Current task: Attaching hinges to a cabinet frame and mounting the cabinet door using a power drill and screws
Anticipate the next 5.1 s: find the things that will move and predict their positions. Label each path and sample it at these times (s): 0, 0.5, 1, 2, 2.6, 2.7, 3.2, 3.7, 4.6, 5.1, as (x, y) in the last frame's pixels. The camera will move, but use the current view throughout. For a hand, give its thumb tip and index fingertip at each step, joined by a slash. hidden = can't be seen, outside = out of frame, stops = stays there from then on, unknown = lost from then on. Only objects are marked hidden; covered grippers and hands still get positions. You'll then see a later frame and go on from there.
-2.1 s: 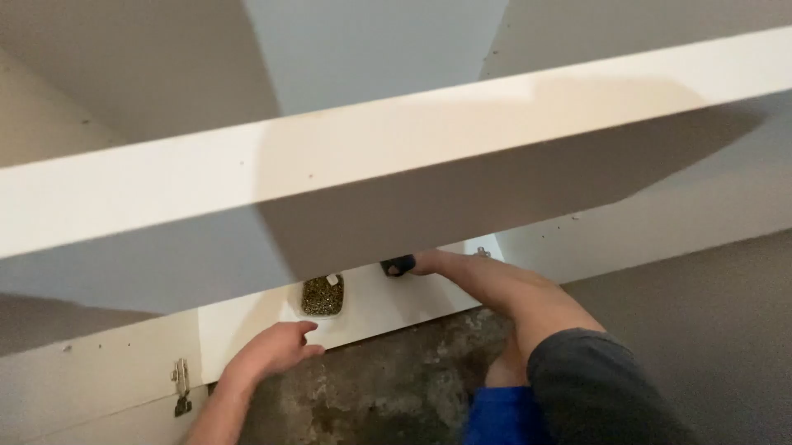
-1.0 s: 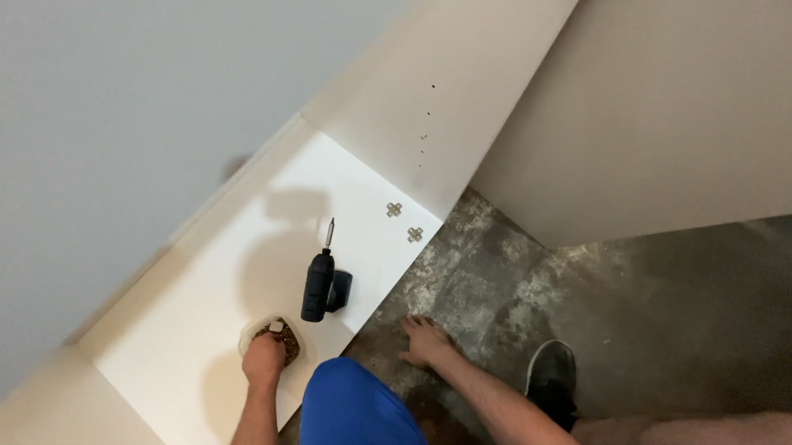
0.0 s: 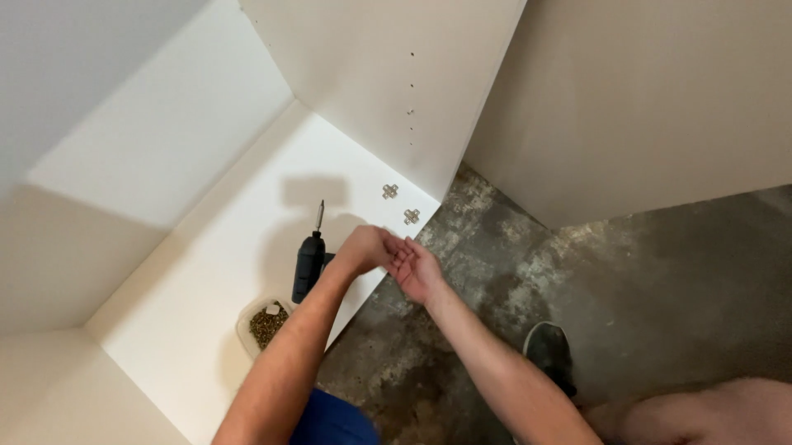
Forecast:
dark blue cordless drill: (311, 266) (311, 266) (311, 266) (311, 266) (311, 266) (311, 266) (311, 266) (311, 266) (311, 273) (353, 252)
cross-shaped metal hinge plate: (411, 216) (411, 216) (411, 216) (415, 220) (349, 219) (321, 211) (279, 211) (339, 221) (443, 197) (440, 195)
small brass screw: hidden hidden hidden (371, 240) (347, 219) (343, 216) (325, 201) (319, 199) (327, 202) (386, 185)
left hand: (396, 261)/(398, 255) (359, 216)/(360, 208) (350, 236)/(352, 231) (364, 235)/(364, 234) (349, 209)/(345, 205) (321, 200)/(318, 198) (279, 209)/(275, 207) (338, 220)/(336, 211) (336, 263)/(299, 263) (390, 249)/(382, 252)
right hand: (405, 234)/(391, 236) (381, 246)/(379, 241) (360, 241)/(357, 228) (417, 218)/(423, 220) (356, 217)/(360, 212) (345, 199)/(348, 193) (322, 197)/(325, 197) (348, 224)/(349, 214) (444, 204)/(453, 203) (444, 199)/(454, 204)

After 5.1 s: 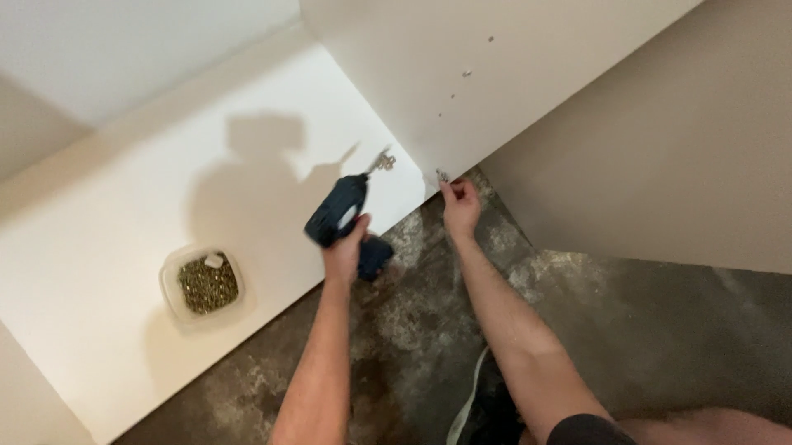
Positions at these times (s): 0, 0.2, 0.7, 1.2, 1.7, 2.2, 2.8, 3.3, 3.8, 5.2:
dark blue cordless drill: (343, 214) (369, 217) (382, 218) stops
small brass screw: (389, 147) (422, 165) (434, 177) stops
left hand: (374, 220)/(362, 221) (395, 223)/(393, 240) (411, 225)/(407, 232) (410, 226)/(408, 232) (412, 226)/(408, 233) (413, 224)/(409, 232) (413, 223)/(410, 232) (414, 224)/(411, 232) (410, 223)/(407, 230) (411, 218)/(409, 231)

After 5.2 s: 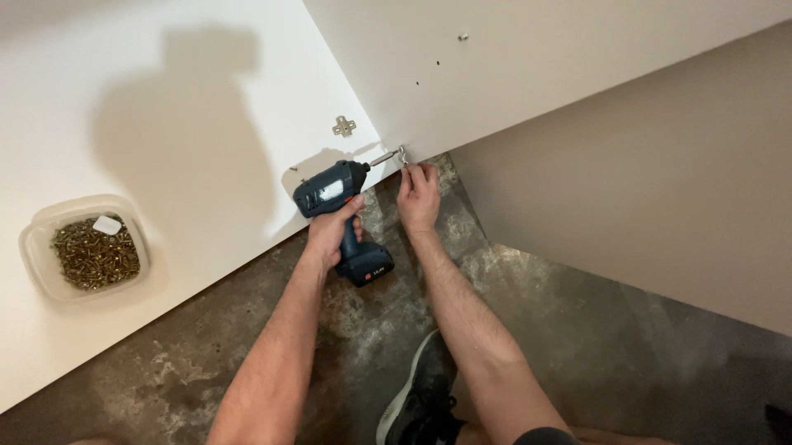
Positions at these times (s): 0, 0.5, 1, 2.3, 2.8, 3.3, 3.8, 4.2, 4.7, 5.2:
dark blue cordless drill: (334, 194) (338, 195) (338, 192) (290, 200) (288, 186) (232, 187) (289, 195) (304, 201) (298, 198) (314, 193)
small brass screw: hidden hidden hidden hidden hidden hidden (370, 170) (385, 183) (381, 167) (391, 160)
left hand: (366, 197)/(362, 211) (370, 204)/(362, 216) (369, 202)/(361, 213) (324, 206)/(316, 219) (324, 193)/(314, 205) (274, 190)/(266, 200) (320, 216)/(309, 221) (331, 223)/(319, 227) (330, 216)/(320, 222) (345, 211)/(336, 215)
right hand: (405, 169)/(406, 168) (403, 170)/(406, 170) (407, 166)/(414, 170) (396, 160)/(408, 171) (363, 191)/(371, 189) (308, 176)/(313, 172) (372, 172)/(373, 165) (401, 167)/(390, 173) (397, 161)/(417, 167) (405, 152)/(424, 154)

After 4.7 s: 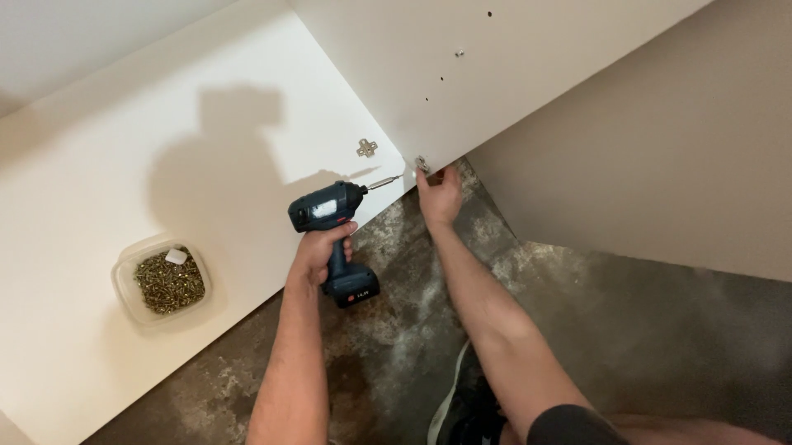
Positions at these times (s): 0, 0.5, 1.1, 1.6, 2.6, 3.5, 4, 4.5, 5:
dark blue cordless drill: (329, 213) (342, 206) (353, 201) (359, 201) (365, 201) (368, 203) (369, 201) (371, 201) (353, 212)
small brass screw: (401, 176) (409, 168) (415, 163) (416, 162) (418, 162) (419, 160) hidden hidden hidden
left hand: (359, 226)/(351, 233) (372, 220)/(365, 225) (381, 215)/(375, 222) (387, 212)/(381, 220) (394, 211)/(389, 217) (396, 211)/(394, 221) (398, 210)/(395, 220) (400, 208)/(397, 220) (383, 212)/(380, 222)
right hand: (416, 170)/(436, 173) (422, 160)/(440, 160) (418, 163)/(444, 166) (418, 162)/(444, 163) stops

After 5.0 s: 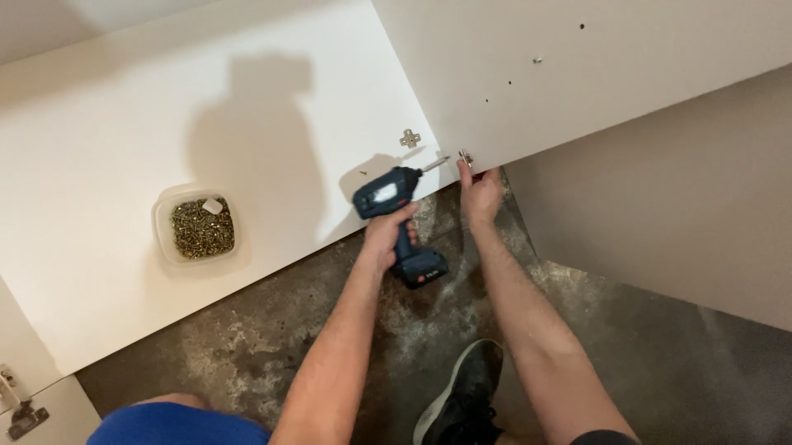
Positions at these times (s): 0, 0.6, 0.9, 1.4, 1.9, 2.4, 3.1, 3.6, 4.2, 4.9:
dark blue cordless drill: (389, 199) (301, 186) (316, 184) (353, 183) (344, 177) (307, 182) (248, 181) (281, 189) (328, 190) (328, 191)
small brass screw: (363, 173) (363, 173) (363, 173) (363, 173) (363, 173) (363, 173) (322, 197) (357, 183) (401, 164) (398, 167)
left hand: (418, 204)/(412, 214) (337, 186)/(331, 197) (351, 186)/(343, 199) (385, 190)/(375, 202) (378, 183)/(368, 195) (343, 185)/(335, 196) (286, 185)/(281, 192) (314, 198)/(307, 205) (357, 209)/(348, 212) (357, 210)/(348, 213)
right hand: (459, 163)/(484, 165) (455, 160)/(485, 157) (457, 162)/(481, 160) (453, 163)/(477, 155) (459, 156)/(477, 155) (366, 178)/(374, 165) (316, 206)/(321, 189) (367, 188)/(369, 183) (407, 167)/(404, 165) (402, 164)/(398, 165)

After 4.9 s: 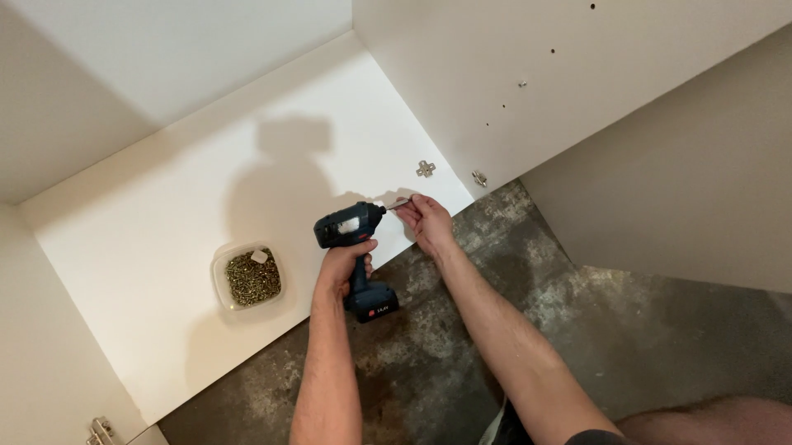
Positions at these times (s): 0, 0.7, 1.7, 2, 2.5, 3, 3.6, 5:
dark blue cordless drill: (350, 230) (342, 227) (357, 168) (413, 166) (566, 58) outside outside outside
cross-shaped metal hinge plate: (426, 168) (428, 208) outside outside outside outside outside outside
small brass screw: (412, 198) (403, 185) (453, 84) (594, 24) outside hidden outside hidden
left hand: (379, 243)/(371, 247) (372, 236)/(364, 244) (404, 172)/(397, 179) (483, 174)/(473, 186) (682, 106)/(605, 170) (742, 30)/(629, 108) outside/(630, 54) outside/(632, 5)
right hand: (415, 194)/(412, 196) (432, 209)/(432, 204) outside outside outside outside outside outside

